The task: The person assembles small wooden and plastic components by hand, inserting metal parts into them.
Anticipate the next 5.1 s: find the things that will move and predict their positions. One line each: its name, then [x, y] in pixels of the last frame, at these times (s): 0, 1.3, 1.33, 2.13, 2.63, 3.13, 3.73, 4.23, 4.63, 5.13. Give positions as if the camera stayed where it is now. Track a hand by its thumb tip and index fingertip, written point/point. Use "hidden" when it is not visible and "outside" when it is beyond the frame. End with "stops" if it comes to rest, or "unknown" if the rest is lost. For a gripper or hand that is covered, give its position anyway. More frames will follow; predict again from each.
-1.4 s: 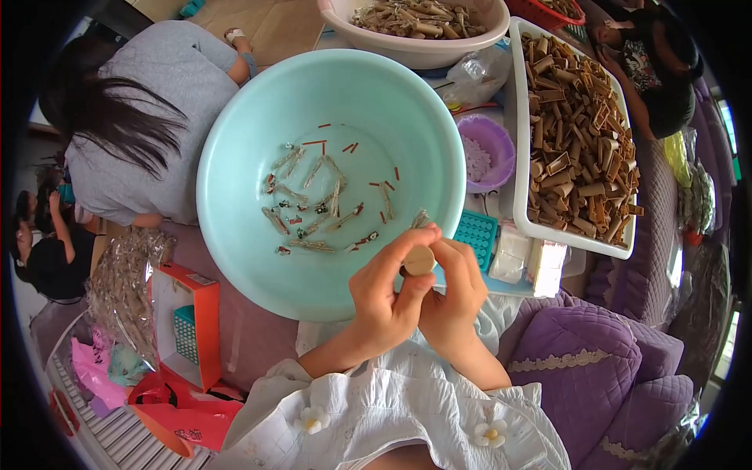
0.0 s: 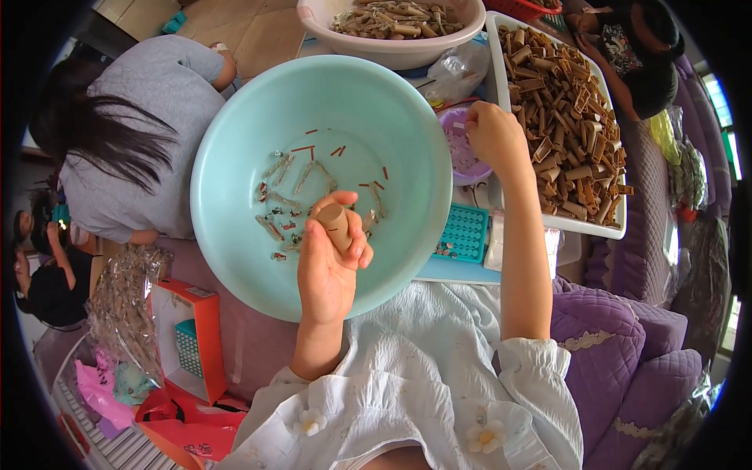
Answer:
brown cork-shaped light assembly: [336, 226] [393, 242] [398, 244] [438, 256] [438, 253] [435, 251] [440, 266] [439, 270] [433, 262] [430, 261]
small white plastic switch piece: hidden [419, 220] [410, 229] [448, 240] hidden hidden hidden hidden hidden hidden
left hand: [303, 217]/[351, 197] [366, 232]/[388, 202] [372, 232]/[395, 203] [418, 230]/[456, 228] [423, 228]/[453, 220] [427, 232]/[448, 219] [442, 255]/[454, 238] [432, 254]/[454, 241] [428, 244]/[450, 236] [425, 244]/[445, 240]
right hand: [474, 125]/[475, 122] [444, 203]/[443, 191] [440, 215]/[439, 206] [465, 254]/[468, 243] [458, 233]/[460, 215] [459, 236]/[465, 226] [480, 272]/[480, 260] [478, 268]/[478, 256] [457, 251]/[461, 239] [450, 257]/[453, 243]

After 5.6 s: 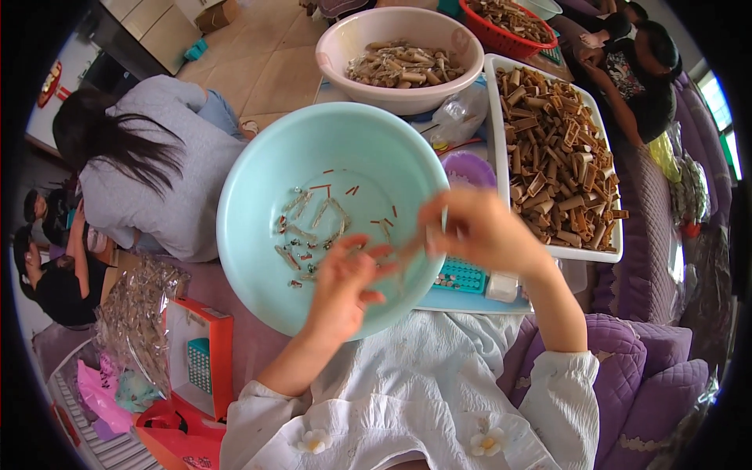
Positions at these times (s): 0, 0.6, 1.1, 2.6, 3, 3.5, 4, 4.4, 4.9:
wire light bundle with circuit board: hidden hidden [382, 212] [402, 257] [364, 251] [363, 248] [362, 255] [386, 266] [396, 263]
brown half-shell housing: hidden hidden hidden [388, 218] [372, 244] [367, 246] [367, 254] [380, 257] [388, 256]
left hand: [370, 255]/[376, 239] [368, 242]/[358, 236] [360, 220]/[358, 214] [396, 261]/[388, 247] [359, 263]/[337, 259] [360, 252]/[346, 217] [367, 258]/[365, 236] [376, 258]/[381, 239] [377, 251]/[388, 236]
right hand: [435, 235]/[431, 212] [574, 131]/[585, 135] [592, 129]/[588, 129] [402, 215]/[395, 212] [382, 248]/[374, 250] [375, 258]/[370, 261] [397, 265]/[395, 240] [416, 271]/[411, 249] [421, 269]/[416, 243]

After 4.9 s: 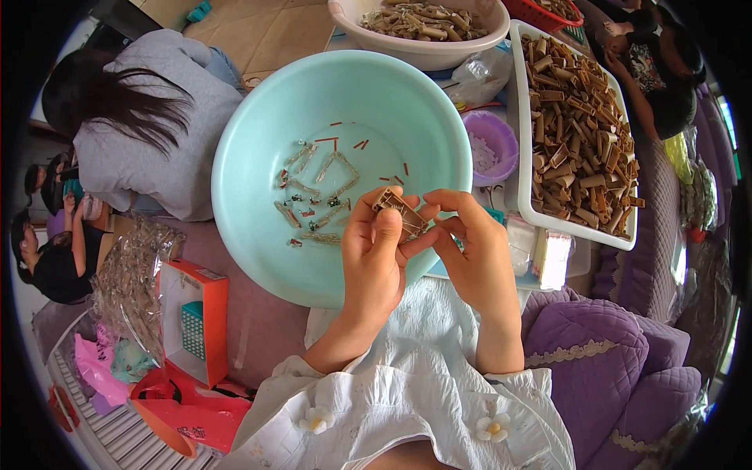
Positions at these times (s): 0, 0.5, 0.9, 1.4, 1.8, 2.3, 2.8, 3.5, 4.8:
wire light bundle with circuit board: [408, 223] [426, 223] [435, 225] [446, 227] [454, 229] [437, 218] [441, 218] [455, 228] [430, 241]
brown half-shell housing: [399, 214] [426, 222] [445, 224] [449, 228] [427, 223] [414, 221] [419, 231] [432, 243] [402, 252]
silver button battery: hidden hidden hidden hidden hidden hidden [473, 232] [439, 266] hidden
left hand: [389, 208]/[400, 191] [418, 215]/[431, 197] [447, 231]/[452, 211] [446, 229]/[457, 211] [425, 221]/[424, 193] [413, 220]/[408, 192] [419, 230]/[416, 200] [432, 251]/[430, 214] [401, 246]/[410, 225]
right hand: [434, 231]/[432, 201] [461, 241]/[453, 202] [453, 239]/[449, 212] [459, 237]/[453, 216] [474, 239]/[472, 226] [471, 246]/[464, 238] [470, 241]/[472, 232] [444, 258]/[453, 263] [452, 218]/[453, 209]

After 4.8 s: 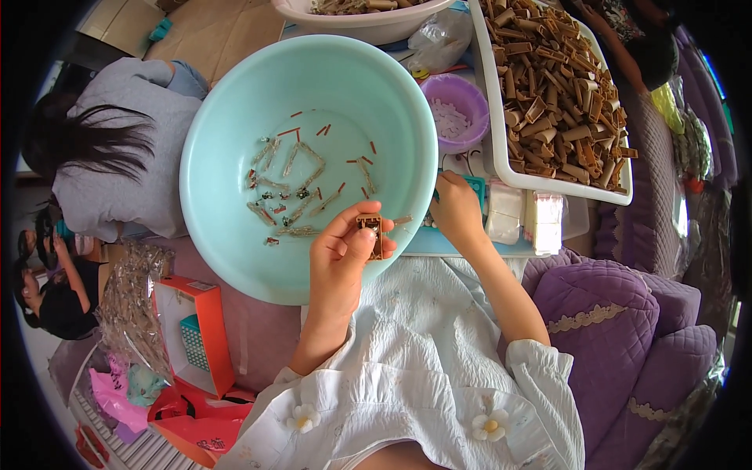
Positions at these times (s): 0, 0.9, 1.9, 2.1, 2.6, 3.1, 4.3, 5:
wire light bundle with circuit board: [399, 221] [413, 225] [417, 219] [417, 219] hidden hidden hidden [366, 167]
brown half-shell housing: [370, 236] [391, 242] [390, 235] [389, 235] [398, 240] [401, 224] [368, 184] [337, 184]
silver button battery: hidden [387, 239] [389, 226] [388, 225] [399, 229] hidden hidden [333, 167]
silver button battery: hidden [441, 222] [390, 231] [390, 229] [400, 235] hidden hidden [335, 173]
silver button battery: hidden hidden hidden hidden [446, 224] [408, 227] hidden [338, 177]
left hand: [367, 230]/[376, 207] [392, 253]/[391, 213] [387, 233]/[392, 206] [387, 233]/[392, 204] [396, 238]/[401, 206] [403, 234]/[405, 203] [354, 172]/[368, 154] [325, 170]/[338, 150]
right hand: [430, 192]/[430, 182] [440, 217]/[447, 212] [458, 233]/[458, 221] [457, 232]/[457, 221] [450, 224]/[454, 213] [418, 234]/[420, 223] [360, 166]/[351, 152] [454, 151]/[445, 134]

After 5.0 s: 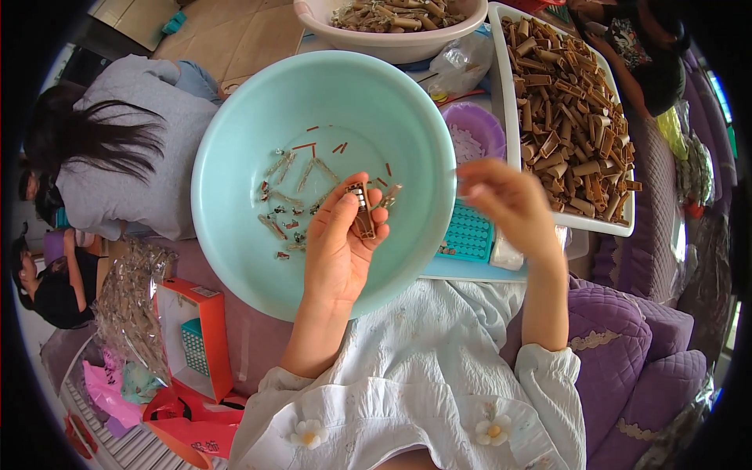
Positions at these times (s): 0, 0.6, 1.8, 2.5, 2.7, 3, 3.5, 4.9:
wire light bundle with circuit board: [390, 195] [391, 184] [350, 175] [381, 215] [390, 226] [403, 244] [397, 238] [393, 221]
brown half-shell housing: [361, 210] [374, 206] [366, 203] [375, 212] [350, 215] [348, 230] [340, 241] [361, 224]
brown half-shell cover: hidden hidden [383, 201] [385, 211] [360, 214] [356, 229] [346, 237] [367, 223]
left hand: [350, 196]/[363, 176] [361, 194]/[369, 172] [369, 218]/[359, 182] [373, 220]/[390, 198] [328, 210]/[363, 183] [309, 203]/[364, 220] [318, 201]/[350, 252] [334, 198]/[378, 202]
right hand: [475, 185]/[467, 168] [559, 148]/[568, 151] [376, 223]/[387, 197] [371, 240]/[379, 222] [407, 215]/[411, 192] [461, 136]/[463, 138] [473, 124]/[467, 123] [482, 110]/[484, 119]

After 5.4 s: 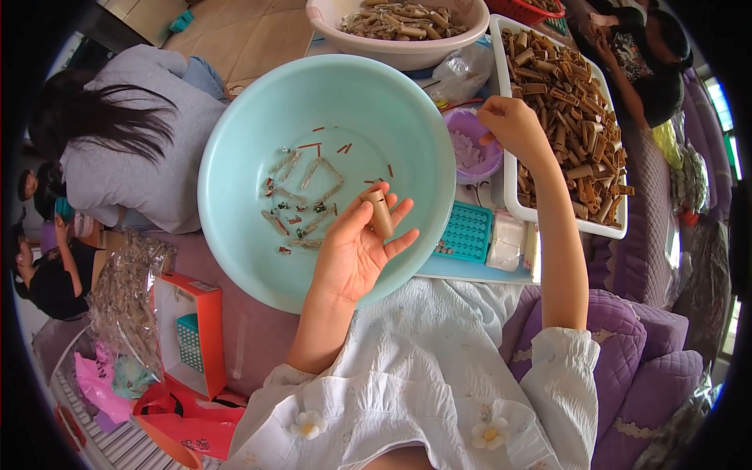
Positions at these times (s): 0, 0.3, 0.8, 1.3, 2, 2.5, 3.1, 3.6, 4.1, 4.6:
brown half-shell housing: [378, 214] [391, 217] [408, 237] [432, 246] [391, 220] [387, 201] [405, 201] [402, 315] hidden hidden
brown half-shell cover: [384, 213] [396, 216] [413, 237] [435, 246] [396, 220] [391, 199] [411, 199] [407, 314] hidden hidden
small white plastic switch piece: [475, 112] [441, 152] [420, 215] hidden hidden hidden hidden hidden hidden hidden
left hand: [367, 202]/[384, 185] [368, 204]/[391, 190] [383, 215]/[419, 216] [419, 225]/[442, 223] [384, 206]/[396, 202] [387, 200]/[392, 187] [383, 253]/[359, 214] [439, 309]/[438, 279] [335, 248]/[337, 222] [309, 224]/[315, 204]
right hand: [480, 117]/[483, 124] [453, 154]/[456, 153] [440, 220]/[441, 212] [452, 233]/[455, 228] [414, 211]/[415, 199] [407, 204]/[390, 178] [398, 219]/[390, 180] [394, 309]/[380, 297] outside [575, 97]/[576, 87]

